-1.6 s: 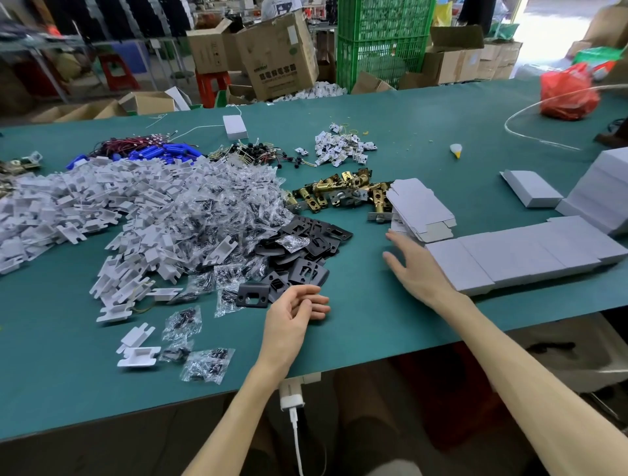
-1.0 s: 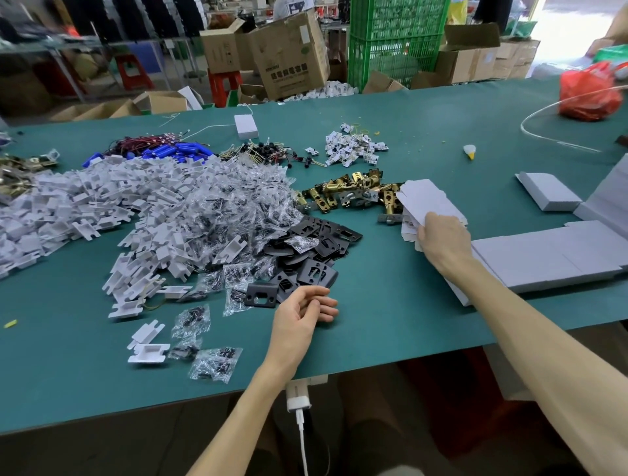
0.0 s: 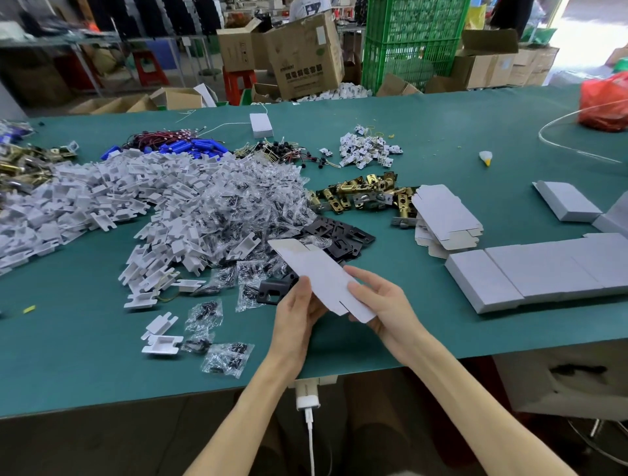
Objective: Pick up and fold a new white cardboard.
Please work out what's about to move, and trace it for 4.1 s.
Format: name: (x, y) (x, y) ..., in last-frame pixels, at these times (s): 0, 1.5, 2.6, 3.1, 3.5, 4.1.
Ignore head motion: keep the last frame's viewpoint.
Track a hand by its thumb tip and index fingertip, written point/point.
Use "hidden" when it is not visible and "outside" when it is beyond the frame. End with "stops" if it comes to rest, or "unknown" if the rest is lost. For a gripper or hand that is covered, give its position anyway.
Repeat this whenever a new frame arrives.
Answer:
left hand: (311, 270)/(327, 276) (316, 273)/(325, 292) (321, 267)/(322, 278) (316, 266)/(321, 282) (312, 264)/(320, 281) (310, 265)/(317, 278)
right hand: (347, 284)/(344, 270) (343, 310)/(335, 297) (349, 306)/(348, 307) (345, 306)/(343, 305) (338, 307)/(337, 305) (337, 311)/(336, 307)

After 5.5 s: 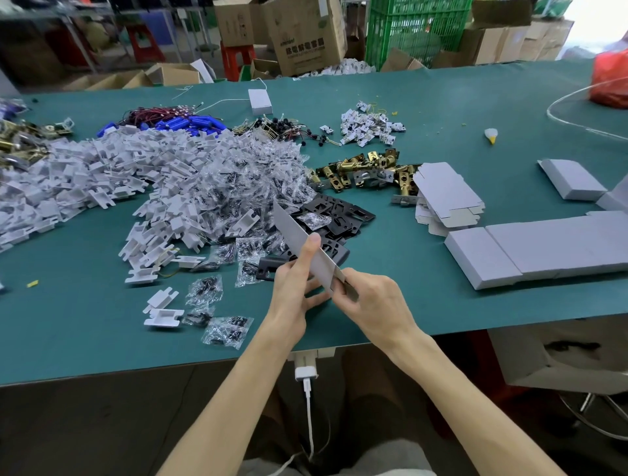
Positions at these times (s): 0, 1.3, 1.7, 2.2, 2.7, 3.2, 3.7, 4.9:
white cardboard box: (309, 250) (311, 257) (321, 269) (323, 277) (327, 262) (319, 267) (321, 270) (315, 296)
left hand: (317, 236)/(328, 261) (321, 251)/(315, 257) (309, 255)/(313, 274) (310, 262)/(318, 268) (309, 270)/(317, 271) (296, 261)/(308, 263) (306, 256)/(298, 233) (306, 263)/(301, 240)
right hand: (339, 283)/(348, 296) (320, 291)/(331, 247) (335, 265)/(346, 242) (346, 263)/(340, 266) (349, 261)/(340, 268) (341, 261)/(347, 239) (339, 258)/(344, 236) (335, 268)/(339, 244)

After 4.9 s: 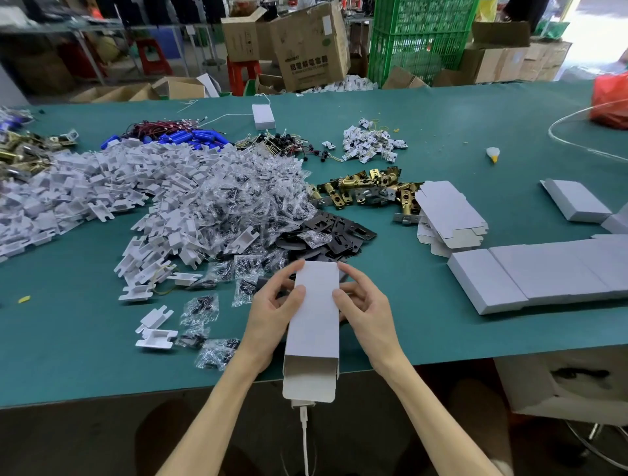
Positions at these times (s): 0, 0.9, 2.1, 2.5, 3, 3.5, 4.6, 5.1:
white cardboard box: (314, 319) (326, 331) (327, 271) (347, 278) (345, 273) (344, 272) (342, 269) (334, 273)
left hand: (305, 285)/(300, 260) (316, 293)/(308, 287) (287, 279)/(276, 260) (304, 294)/(302, 290) (308, 304)/(309, 301) (318, 308)/(320, 302) (320, 303)/(321, 296) (315, 291)/(306, 268)
right hand: (335, 290)/(339, 265) (339, 286)/(339, 275) (374, 278)/(389, 256) (377, 276)/(385, 261) (345, 281)/(363, 247) (337, 288)/(354, 266) (335, 290)/(352, 266) (335, 290)/(345, 272)

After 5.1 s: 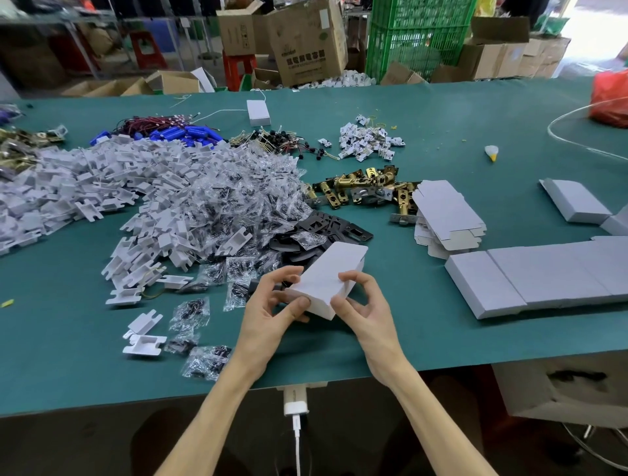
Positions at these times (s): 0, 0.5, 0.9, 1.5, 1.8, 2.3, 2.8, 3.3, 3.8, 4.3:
white cardboard box: (329, 278) (333, 268) (334, 270) (332, 272) (333, 269) (332, 269) (334, 270) (336, 268) stops
left hand: (308, 296)/(299, 272) (303, 290)/(306, 276) (304, 292)/(303, 270) (300, 288)/(302, 266) (302, 288)/(297, 258) (304, 294)/(300, 269) (293, 286)/(301, 266) (303, 292)/(304, 271) (306, 292)/(305, 274) (322, 302)/(303, 273)
right hand: (328, 295)/(339, 277) (315, 309)/(353, 255) (317, 308)/(354, 257) (324, 300)/(353, 257) (304, 325)/(346, 255) (313, 317)/(345, 256) (311, 315)/(348, 256) (317, 307)/(351, 254) (323, 300)/(353, 252) (321, 298)/(354, 265)

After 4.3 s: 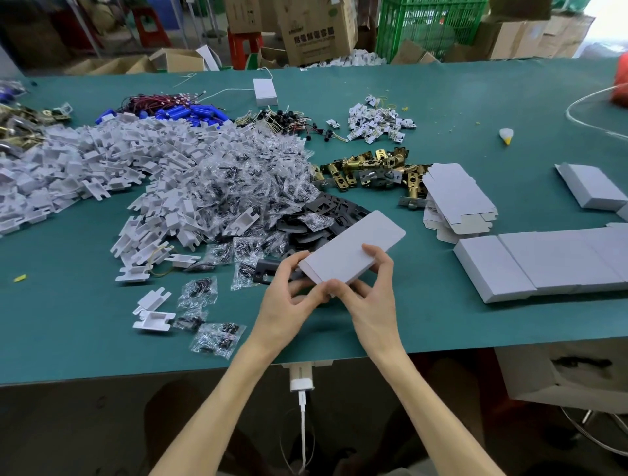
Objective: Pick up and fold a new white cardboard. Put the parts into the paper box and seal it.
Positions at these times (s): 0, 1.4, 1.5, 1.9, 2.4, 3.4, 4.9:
white cardboard box: (348, 251) (344, 253) (342, 252) (339, 256) (332, 255) (319, 267) (313, 262)
brass door latch: (413, 189) (413, 189) (413, 189) (413, 189) (413, 189) (413, 189) (392, 237)
left hand: (329, 282)/(311, 254) (306, 272)/(304, 262) (317, 281)/(310, 256) (330, 287)/(311, 256) (297, 266)/(309, 256) (331, 291)/(320, 266) (325, 287)/(313, 259)
right hand: (329, 278)/(363, 247) (323, 288)/(353, 246) (322, 286)/(352, 244) (331, 278)/(350, 247) (342, 272)/(384, 231) (344, 274)/(341, 265) (374, 224)/(403, 219)

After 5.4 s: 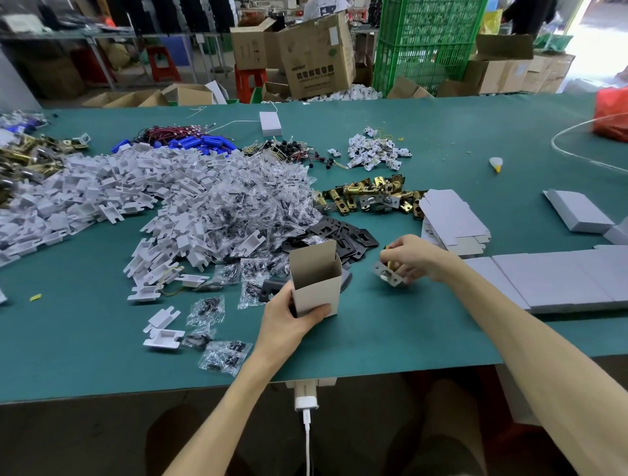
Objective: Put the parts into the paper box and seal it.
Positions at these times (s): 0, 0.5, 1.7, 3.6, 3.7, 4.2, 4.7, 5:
white cardboard box: (316, 282) (315, 281) (312, 290) (304, 303) (311, 290) (312, 285) stops
white plastic insert: (192, 280) (192, 280) (192, 280) (235, 250) (263, 241) (321, 243) hidden hidden
right hand: (383, 262)/(388, 265) (374, 260)/(380, 251) (309, 276)/(311, 272) (241, 254)/(241, 237) (266, 247)/(261, 231) (321, 245)/(322, 227) (327, 253)/(326, 256) (330, 247)/(324, 257)

